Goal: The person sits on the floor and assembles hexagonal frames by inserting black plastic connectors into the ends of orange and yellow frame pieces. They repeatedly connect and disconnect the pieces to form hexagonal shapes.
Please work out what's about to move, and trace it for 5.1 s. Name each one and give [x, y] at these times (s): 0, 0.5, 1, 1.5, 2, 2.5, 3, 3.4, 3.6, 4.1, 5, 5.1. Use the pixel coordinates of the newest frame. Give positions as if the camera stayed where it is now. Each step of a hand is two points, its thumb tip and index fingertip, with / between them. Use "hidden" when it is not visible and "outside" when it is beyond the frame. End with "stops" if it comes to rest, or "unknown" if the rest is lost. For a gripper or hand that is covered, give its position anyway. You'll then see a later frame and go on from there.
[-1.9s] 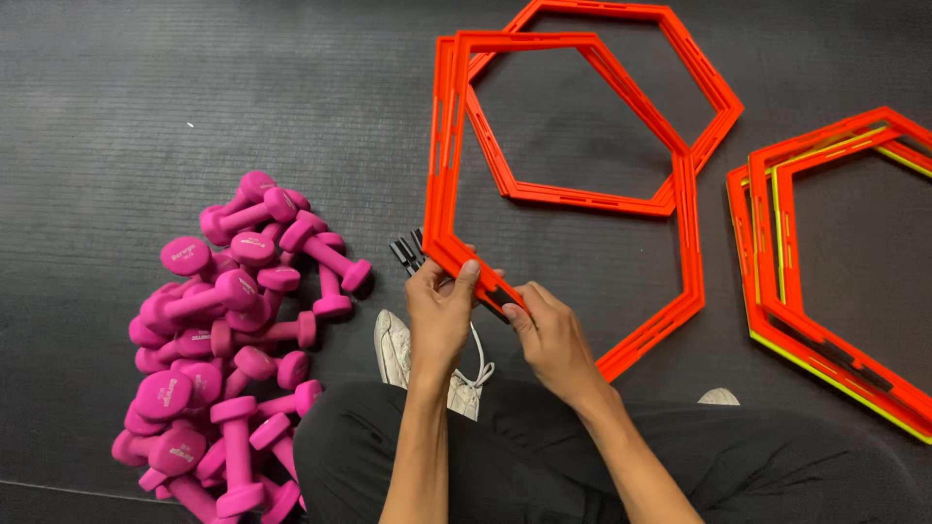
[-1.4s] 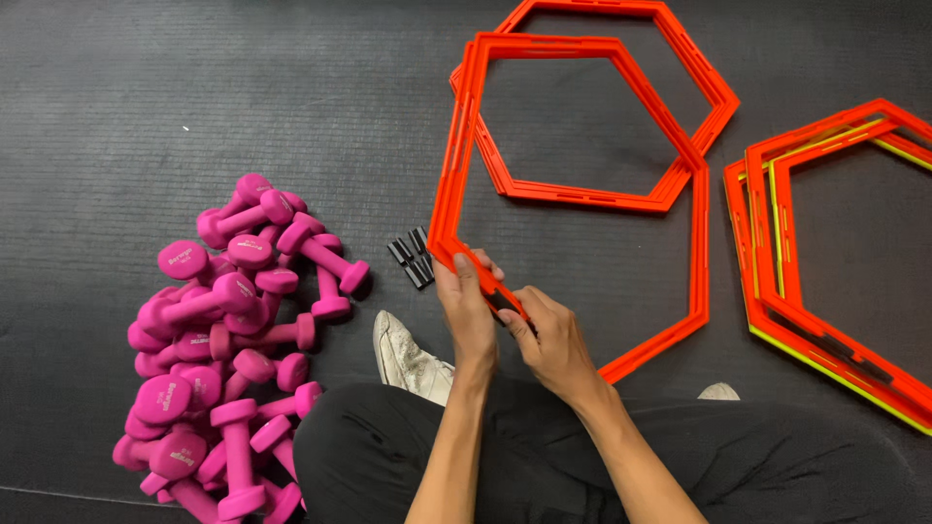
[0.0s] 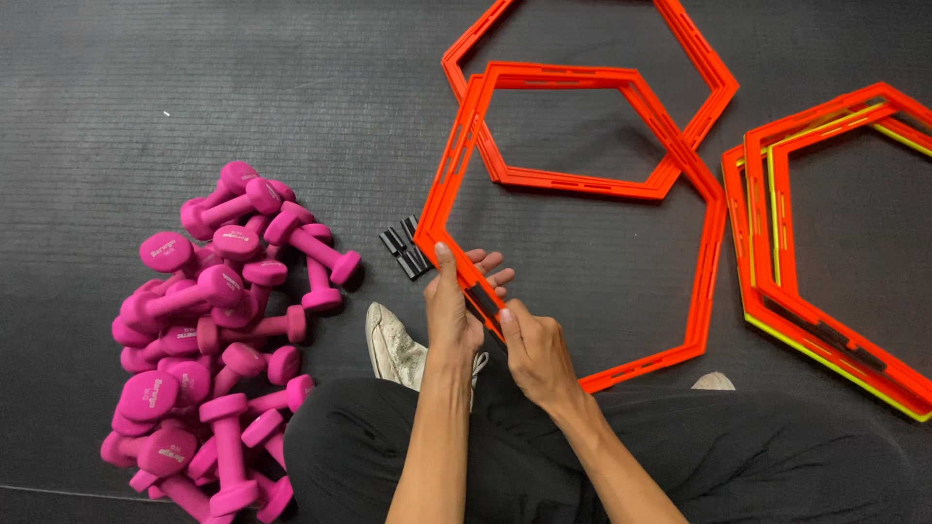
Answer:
pair of orange hexagonal frames joined by a black connector: [571, 226] [570, 224] [564, 212] [558, 207] [574, 203] [576, 193] [578, 200] [577, 206] [580, 204] [548, 173] [562, 199] [566, 199]
left hand: [436, 242]/[482, 256] [441, 255]/[462, 266] [415, 259]/[464, 275] [411, 243]/[460, 260] [470, 254]/[477, 279] [477, 269]/[472, 262] [500, 284]/[476, 272] [482, 263]/[456, 258] [474, 256]/[461, 261] [447, 251]/[434, 241] [480, 272]/[465, 278] [484, 272]/[469, 276]
right hand: [507, 307]/[507, 338] [526, 320]/[526, 347] [497, 341]/[508, 346] [506, 349]/[500, 331] [503, 323]/[504, 313] [497, 304]/[508, 303] [496, 316]/[505, 314] [491, 303]/[498, 310] [478, 285]/[485, 306] [474, 294]/[494, 297] [490, 292]/[500, 305] [492, 292]/[502, 304]

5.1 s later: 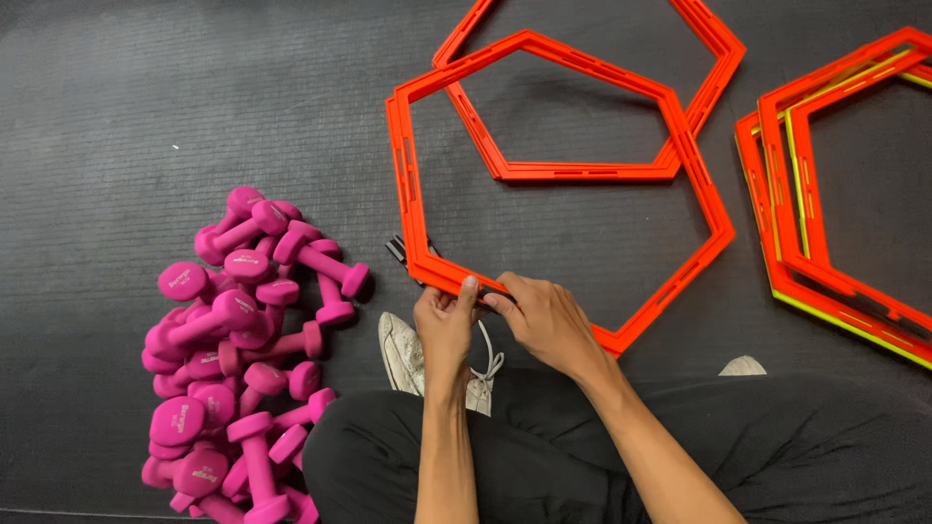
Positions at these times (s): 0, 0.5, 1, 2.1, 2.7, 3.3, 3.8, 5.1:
pair of orange hexagonal frames joined by a black connector: [558, 192] [556, 188] [560, 172] [592, 184] [569, 181] [541, 186] [640, 59] [486, 215]
left hand: [481, 274]/[468, 279] [478, 286]/[464, 291] [477, 285]/[460, 290] [426, 275]/[447, 275] [425, 281]/[443, 277] [455, 263]/[456, 220] [504, 264]/[502, 232] [679, 338]/[659, 352]
right hand: [490, 295]/[502, 306] [487, 303]/[500, 310] [491, 317]/[505, 310] [488, 318]/[486, 310] [493, 317]/[496, 311] [520, 258]/[517, 258] outside/[814, 154] [717, 192]/[709, 203]

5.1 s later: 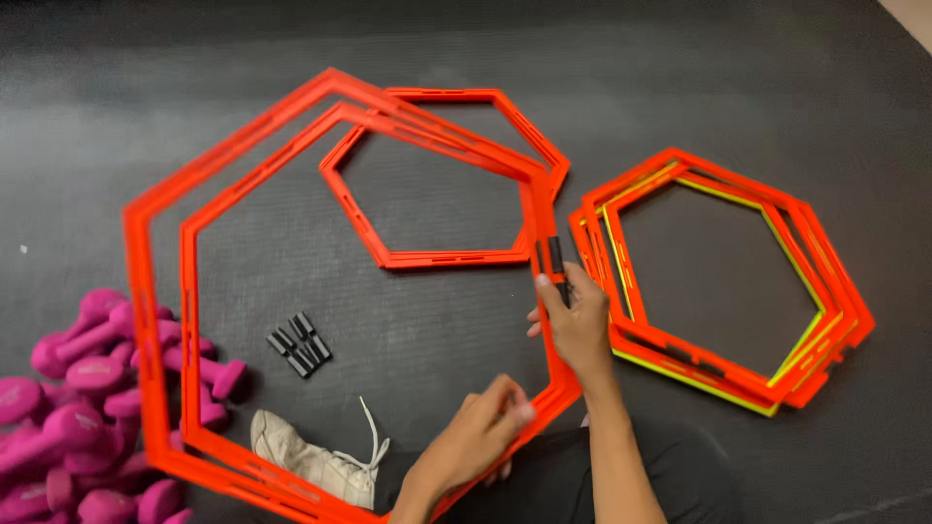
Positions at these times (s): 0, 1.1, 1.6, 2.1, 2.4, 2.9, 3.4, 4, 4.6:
pair of orange hexagonal frames joined by a black connector: [357, 306] [365, 313] [380, 318] [353, 320] [363, 290] [519, 293] [521, 289] [518, 285] [524, 302]
left hand: [527, 400]/[515, 416] [512, 427]/[499, 375] [297, 426]/[217, 416] [206, 402]/[164, 407] [213, 366]/[178, 361] [751, 514]/[762, 411] [534, 371]/[506, 346] [519, 360]/[505, 355] [522, 380]/[498, 381]
right hand: [539, 277]/[538, 285] [524, 285]/[524, 299] [529, 287]/[531, 304] [522, 294]/[524, 312] [527, 289]/[531, 309] [523, 278]/[506, 292] [523, 280]/[506, 304] [525, 277]/[498, 305] [539, 287]/[507, 291]

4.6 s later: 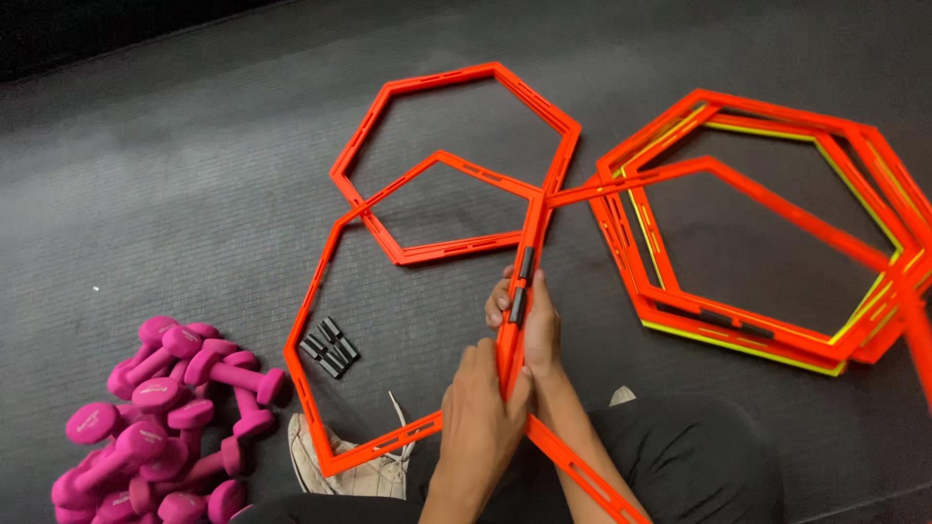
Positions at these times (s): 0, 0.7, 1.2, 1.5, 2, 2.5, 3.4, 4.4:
pair of orange hexagonal frames joined by a black connector: [521, 287] [526, 285] [528, 293] [533, 294] [526, 297] [526, 299] [528, 301] [538, 302]
left hand: [524, 368]/[502, 370] [514, 347]/[517, 358] [530, 354]/[527, 364] [530, 350]/[522, 360] [516, 347]/[517, 348] [509, 335]/[514, 359] [516, 344]/[527, 361] [535, 349]/[526, 379]
right hand: [537, 269]/[504, 277] [537, 270]/[530, 299] [534, 272]/[534, 303] [546, 270]/[526, 294] [558, 275]/[510, 272] [548, 277]/[515, 272] [550, 274]/[508, 286] [543, 283]/[511, 298]

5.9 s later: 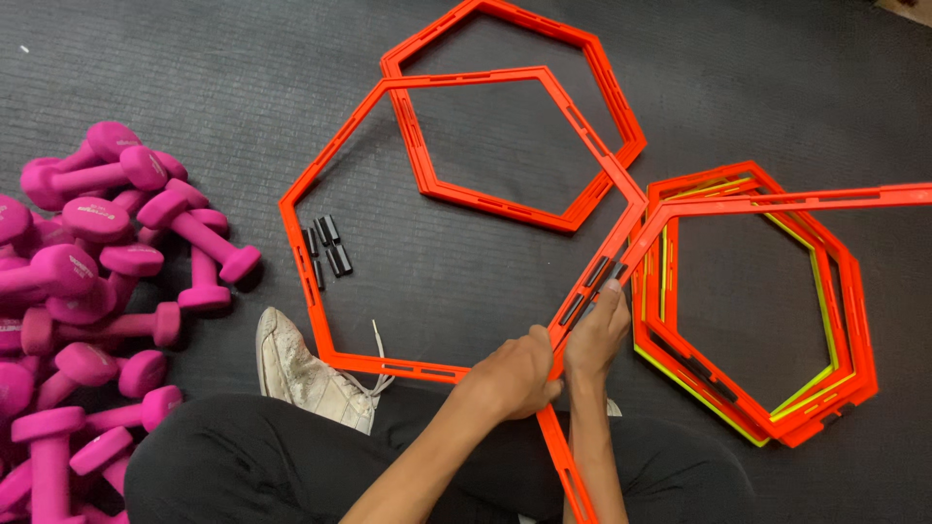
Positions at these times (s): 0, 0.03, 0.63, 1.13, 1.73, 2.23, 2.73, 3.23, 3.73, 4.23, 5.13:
pair of orange hexagonal frames joined by a black connector: [594, 294] [593, 294] [629, 293] [622, 290] [622, 287] [622, 290] [625, 295] [612, 296] [609, 295] [596, 296] [592, 297]
left hand: [558, 390]/[533, 362] [559, 389]/[534, 362] [589, 387]/[566, 358] [591, 375]/[563, 357] [578, 289]/[568, 349] [583, 302]/[582, 349] [585, 302]/[580, 356] [569, 301]/[561, 359] [568, 324]/[563, 354] [568, 322]/[566, 358] [557, 306]/[562, 334]
right hand: [615, 288]/[591, 284] [616, 288]/[592, 284] [654, 289]/[625, 293] [646, 287]/[608, 293] [650, 275]/[608, 256] [660, 279]/[603, 268] [658, 279]/[609, 265] [638, 276]/[588, 283] [634, 281]/[588, 286] [622, 281]/[577, 287] [618, 277]/[574, 285]

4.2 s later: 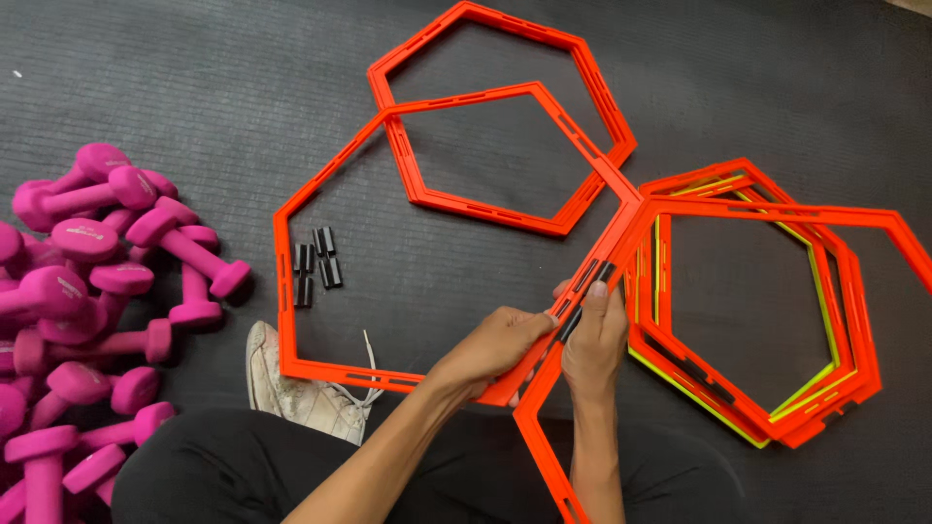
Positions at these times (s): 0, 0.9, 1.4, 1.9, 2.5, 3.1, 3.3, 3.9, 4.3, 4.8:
left hand: [554, 325]/[553, 361] [546, 309]/[552, 337] [551, 304]/[555, 333] [555, 361]/[533, 348] [556, 365]/[532, 354] [555, 366]/[529, 363] [553, 367]/[526, 362] [563, 320]/[550, 300] [569, 313]/[550, 316] [590, 319]/[556, 319]
right hand: [606, 283]/[563, 290] [602, 280]/[561, 288] [599, 277]/[571, 290] [597, 282]/[592, 269] [594, 286]/[588, 265] [593, 288]/[583, 264] [591, 290]/[585, 266] [592, 290]/[583, 271] [608, 271]/[570, 272] [615, 276]/[588, 269]

